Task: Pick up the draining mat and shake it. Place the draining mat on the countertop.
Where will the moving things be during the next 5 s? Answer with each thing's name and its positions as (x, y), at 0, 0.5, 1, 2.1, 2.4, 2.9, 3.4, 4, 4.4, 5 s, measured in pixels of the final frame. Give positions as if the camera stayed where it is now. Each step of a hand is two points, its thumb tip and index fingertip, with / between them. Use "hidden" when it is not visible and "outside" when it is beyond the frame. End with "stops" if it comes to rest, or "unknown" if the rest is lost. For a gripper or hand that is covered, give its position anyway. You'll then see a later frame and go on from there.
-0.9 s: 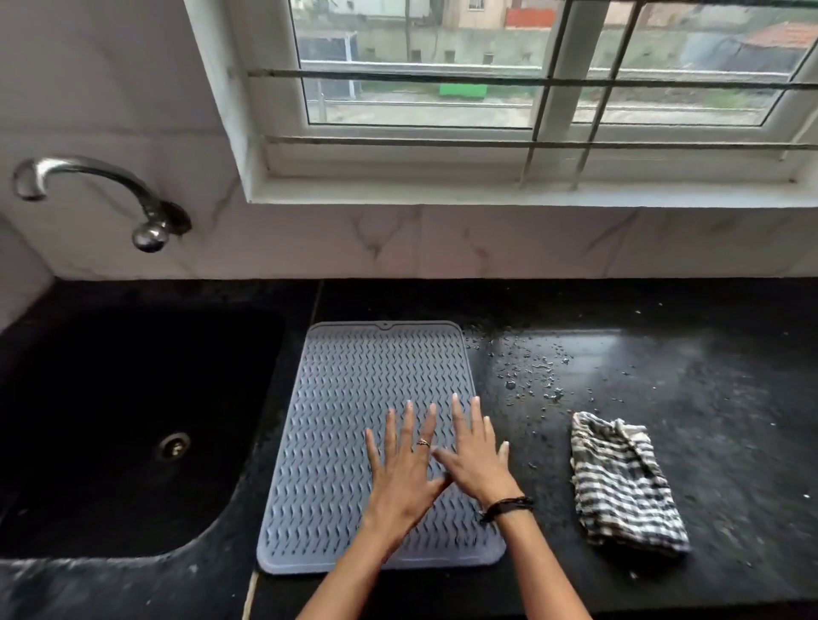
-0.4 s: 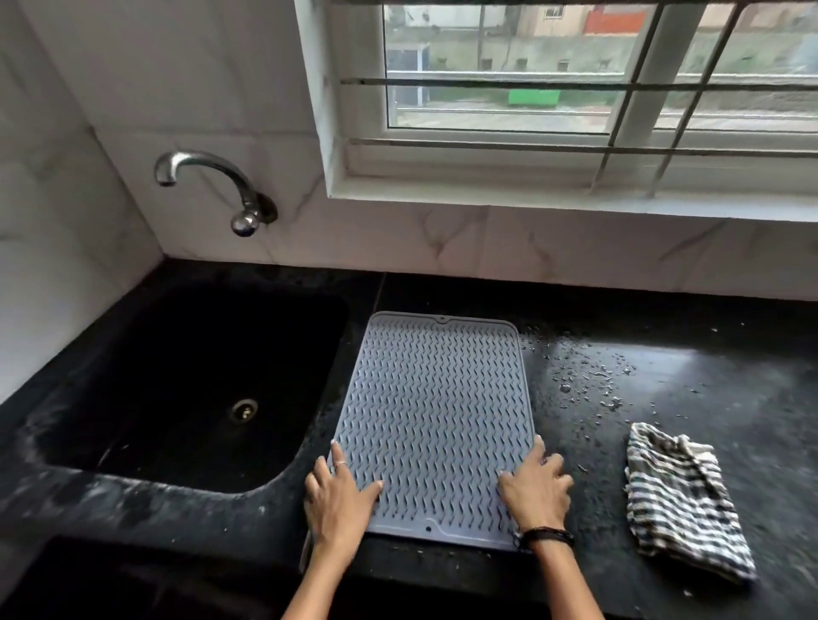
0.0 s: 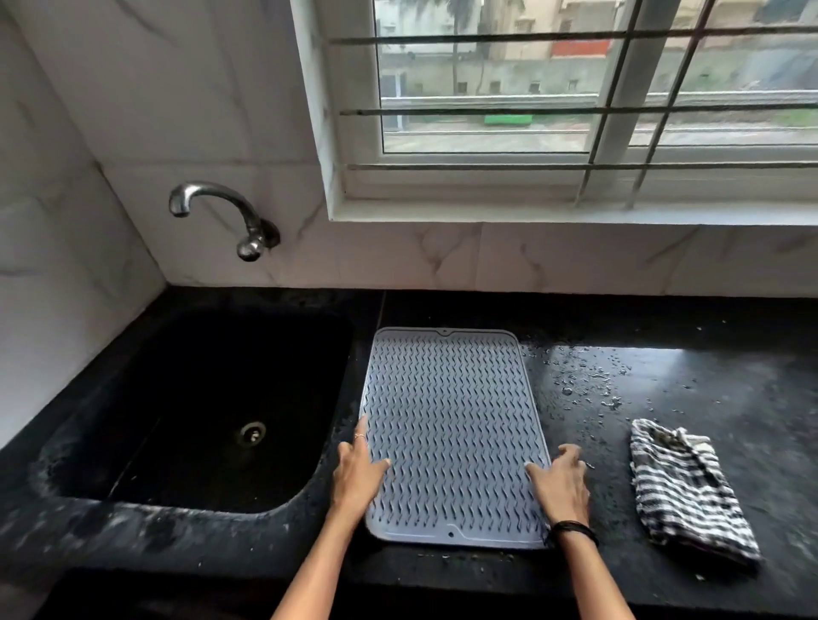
grey silicone draining mat: (450, 424) (444, 398) (444, 285) (453, 395) (448, 374) (464, 320) (452, 405) (449, 422) stops
left hand: (389, 457)/(361, 411) (378, 390)/(384, 386) (326, 224)/(332, 226) (366, 452)/(365, 439) (381, 393)/(380, 395) (356, 334)/(356, 333) (358, 473)/(350, 467) (340, 492)/(349, 452) (343, 456)/(351, 450) (434, 359)/(419, 332)
right hand: (530, 465)/(556, 453) (513, 375)/(514, 370) (571, 241)/(548, 235) (527, 458)/(546, 451) (530, 399)/(529, 399) (553, 327)/(570, 315) (549, 486)/(558, 480) (553, 518)/(564, 502) (534, 479)/(546, 457) (447, 345)/(467, 328)

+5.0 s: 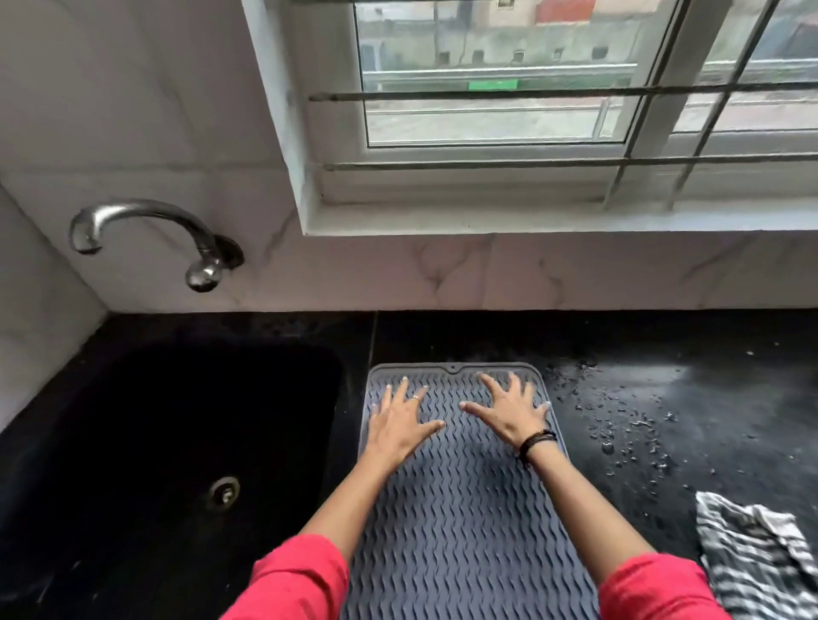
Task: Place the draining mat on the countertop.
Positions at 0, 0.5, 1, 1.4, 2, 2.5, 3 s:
left hand: (444, 419)/(423, 379) (454, 413)/(429, 366) (467, 435)/(434, 380) (463, 470)/(429, 401) (444, 591)/(443, 477) outside/(440, 522) outside/(436, 535)
right hand: (460, 400)/(481, 371) (467, 390)/(479, 363) (468, 404)/(487, 374) (476, 440)/(493, 398) (508, 576)/(502, 472) outside/(500, 511) outside/(507, 533)

